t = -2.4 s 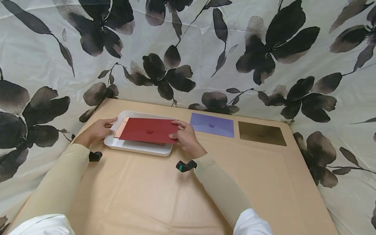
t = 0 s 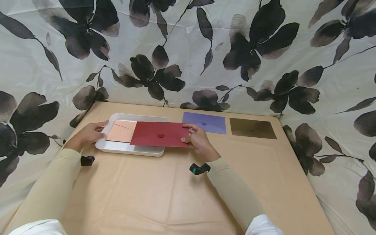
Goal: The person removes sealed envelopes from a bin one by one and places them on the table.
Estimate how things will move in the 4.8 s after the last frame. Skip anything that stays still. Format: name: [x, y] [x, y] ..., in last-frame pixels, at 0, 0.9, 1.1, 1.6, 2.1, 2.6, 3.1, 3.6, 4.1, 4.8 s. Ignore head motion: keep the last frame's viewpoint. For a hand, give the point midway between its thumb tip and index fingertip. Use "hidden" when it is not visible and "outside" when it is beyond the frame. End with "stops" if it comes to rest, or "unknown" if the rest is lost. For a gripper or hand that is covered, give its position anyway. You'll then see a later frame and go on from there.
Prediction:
red envelope: [161, 134] [168, 138] [171, 138] [178, 139] [187, 139] [194, 140] [202, 141] [210, 143] [218, 144] [230, 145]
right hand: [180, 132] [188, 135] [190, 135] [198, 135] [206, 136] [213, 137] [221, 138] [228, 140] [237, 141] [249, 143]

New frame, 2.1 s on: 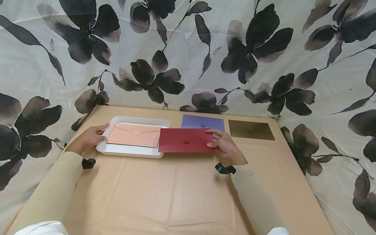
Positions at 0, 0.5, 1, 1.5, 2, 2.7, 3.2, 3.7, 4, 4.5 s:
red envelope: [187, 140] [194, 141] [201, 142] [209, 144] [217, 145] [229, 146] [236, 146] [241, 147] [244, 148] [247, 149]
right hand: [205, 138] [212, 138] [220, 139] [227, 141] [236, 142] [247, 144] [254, 145] [260, 145] [262, 146] [266, 147]

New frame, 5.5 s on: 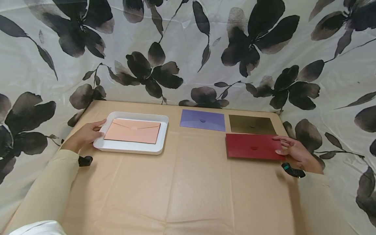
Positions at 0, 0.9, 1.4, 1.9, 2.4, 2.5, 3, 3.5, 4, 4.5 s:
right hand: [273, 145] [277, 144] [277, 145] [275, 143] [278, 144] [278, 145] [277, 145] [277, 145] [274, 142] [262, 141]

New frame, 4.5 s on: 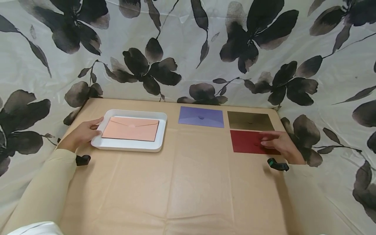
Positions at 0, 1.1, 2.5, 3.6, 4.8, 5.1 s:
right hand: [261, 137] [227, 137] [180, 132] [151, 128] [145, 123] [147, 123]

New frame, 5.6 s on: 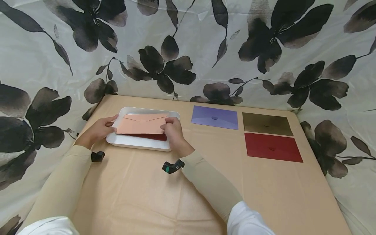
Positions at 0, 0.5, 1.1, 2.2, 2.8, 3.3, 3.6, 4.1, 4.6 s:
pink envelope: [143, 124] [143, 123] [143, 124] [153, 121] [165, 125] [175, 127] [180, 128] [187, 129] [193, 130]
right hand: [161, 122] [159, 123] [160, 121] [174, 119] [186, 123] [196, 126] [201, 127] [209, 128] [215, 129]

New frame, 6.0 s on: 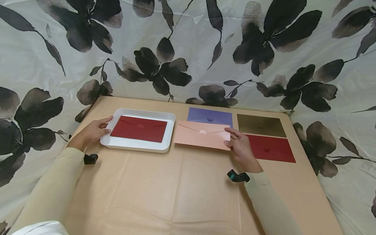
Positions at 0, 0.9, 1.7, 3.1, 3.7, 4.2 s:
pink envelope: [203, 135] [209, 138] stops
right hand: [225, 135] [230, 138] [231, 140] [228, 139] stops

